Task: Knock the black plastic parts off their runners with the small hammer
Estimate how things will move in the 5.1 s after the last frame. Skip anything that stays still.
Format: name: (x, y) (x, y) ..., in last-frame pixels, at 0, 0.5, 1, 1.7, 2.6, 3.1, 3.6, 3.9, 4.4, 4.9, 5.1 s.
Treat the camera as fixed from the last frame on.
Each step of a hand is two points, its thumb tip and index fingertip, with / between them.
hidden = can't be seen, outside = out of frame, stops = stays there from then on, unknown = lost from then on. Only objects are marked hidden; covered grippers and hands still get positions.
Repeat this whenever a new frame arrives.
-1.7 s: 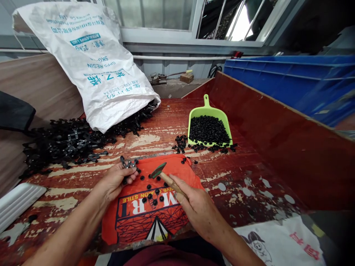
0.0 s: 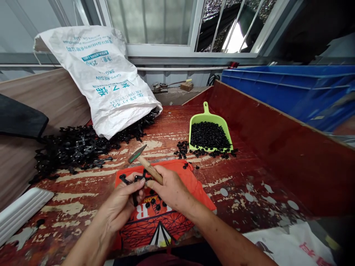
small hammer with wooden handle: (150, 169) (145, 169) (142, 171) (148, 173) (168, 180) (166, 179) (158, 176) (153, 176) (152, 177) (151, 171) (153, 169)
black plastic runner: (135, 183) (138, 183) (138, 181) (125, 184) (134, 183) (133, 183) (134, 181) (132, 182) (131, 184) (131, 180) (130, 178)
left hand: (147, 181)/(142, 178) (137, 186)/(137, 185) (144, 185)/(148, 187) (134, 177)/(130, 184) (142, 172)/(136, 181) stops
right hand: (150, 182)/(150, 181) (148, 183)/(144, 183) (148, 185)/(143, 186) (150, 188)/(149, 170) (175, 186)/(170, 188) (173, 186)/(169, 188) (166, 184)/(160, 180) (160, 184)/(155, 180) (161, 184)/(155, 173) (159, 183)/(154, 170) (163, 180)/(157, 165)

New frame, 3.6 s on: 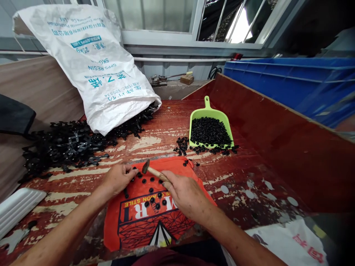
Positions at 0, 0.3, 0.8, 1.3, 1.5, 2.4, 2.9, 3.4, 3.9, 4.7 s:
small hammer with wooden handle: (158, 174) (152, 175) (150, 176) (149, 169) (152, 168) (176, 182) (177, 185) (176, 186) (169, 184) (153, 181)
black plastic runner: (131, 180) (130, 181) (129, 183) (128, 179) (127, 177) (129, 176) (127, 173) (127, 170) (124, 171) (117, 175)
right hand: (165, 183)/(159, 179) (159, 183)/(154, 179) (160, 183)/(154, 172) (158, 182)/(152, 168) (162, 179)/(156, 163) (184, 191)/(173, 174) (186, 194)/(175, 176) (184, 195)/(172, 178) (178, 194)/(168, 177) (161, 190)/(155, 177)

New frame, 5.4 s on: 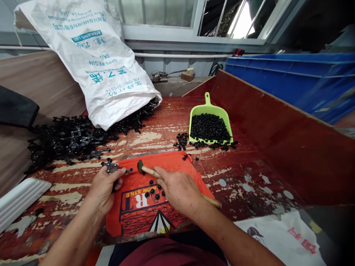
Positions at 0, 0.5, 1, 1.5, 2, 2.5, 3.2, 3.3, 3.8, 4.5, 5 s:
small hammer with wooden handle: (152, 172) (159, 177) (164, 175) (159, 176) (155, 171) (154, 177) (167, 172) (166, 171) (166, 174) (153, 177) (159, 166)
black plastic runner: (113, 168) (123, 166) (126, 166) stops
left hand: (129, 169)/(116, 168) (140, 169)/(128, 168) (142, 171)/(132, 167) stops
right hand: (160, 181)/(155, 169) (167, 185)/(161, 173) (173, 184)/(166, 171) (170, 185)/(163, 169) (165, 185)/(157, 166) (165, 187)/(156, 168) (177, 183)/(167, 164) (176, 183)/(167, 164) (176, 186)/(167, 167) (164, 187)/(155, 170) (167, 181)/(158, 161)

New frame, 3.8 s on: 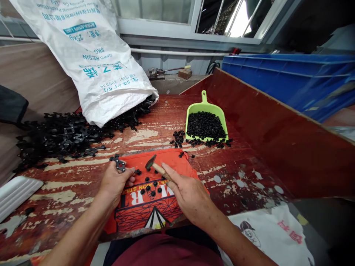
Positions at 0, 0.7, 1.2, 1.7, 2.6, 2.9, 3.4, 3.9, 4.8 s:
small hammer with wooden handle: (161, 171) (148, 175) (154, 163) (144, 173) (203, 170) (204, 162) hidden hidden hidden
black plastic runner: (119, 165) (120, 164) (121, 164) (121, 164) (53, 122) hidden hidden hidden hidden
left hand: (137, 168)/(126, 166) (137, 167)/(127, 166) (137, 167)/(127, 166) (137, 167)/(127, 166) (81, 128)/(77, 124) (125, 139)/(127, 137) (90, 143)/(93, 145) (92, 132)/(89, 134) (76, 140)/(90, 133)
right hand: (172, 182)/(163, 164) (160, 184)/(151, 167) (162, 178)/(154, 158) (158, 184)/(149, 166) (210, 178)/(204, 177) (210, 169)/(203, 159) (119, 140)/(120, 139) (132, 127)/(130, 122) (143, 118)/(148, 105)

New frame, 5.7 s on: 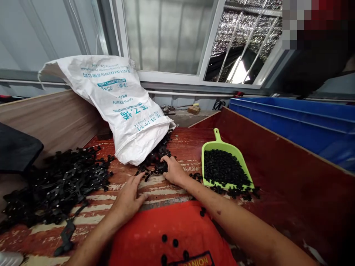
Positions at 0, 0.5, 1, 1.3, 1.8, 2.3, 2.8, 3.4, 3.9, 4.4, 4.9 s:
small hammer with wooden handle: hidden (245, 239) (254, 248) (246, 239) outside outside outside outside outside (215, 250) outside
bunch of black plastic runners with parts: (156, 164) (166, 177) stops
left hand: (144, 193)/(145, 173) (140, 196)/(140, 199) unknown
right hand: (160, 170)/(161, 162) (196, 185)/(186, 175) (273, 265)/(259, 243) (260, 257)/(260, 258) outside outside outside outside outside outside outside

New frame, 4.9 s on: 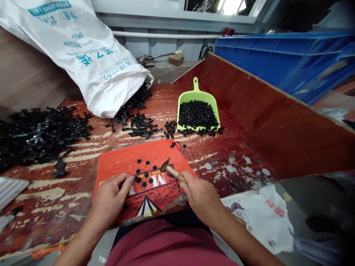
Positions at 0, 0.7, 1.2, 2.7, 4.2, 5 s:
small hammer with wooden handle: (175, 174) (175, 173) (175, 173) (156, 177) (169, 169) (169, 181)
left hand: (133, 178)/(127, 191) (135, 177)/(128, 191) (134, 179)/(129, 190) (136, 179)/(132, 191) (130, 178)/(129, 179) (142, 182)/(129, 185)
right hand: (184, 181)/(182, 182) (183, 181)/(180, 183) (183, 182)/(180, 182) (166, 184)/(157, 170) (174, 177)/(164, 160) (174, 188)/(164, 172)

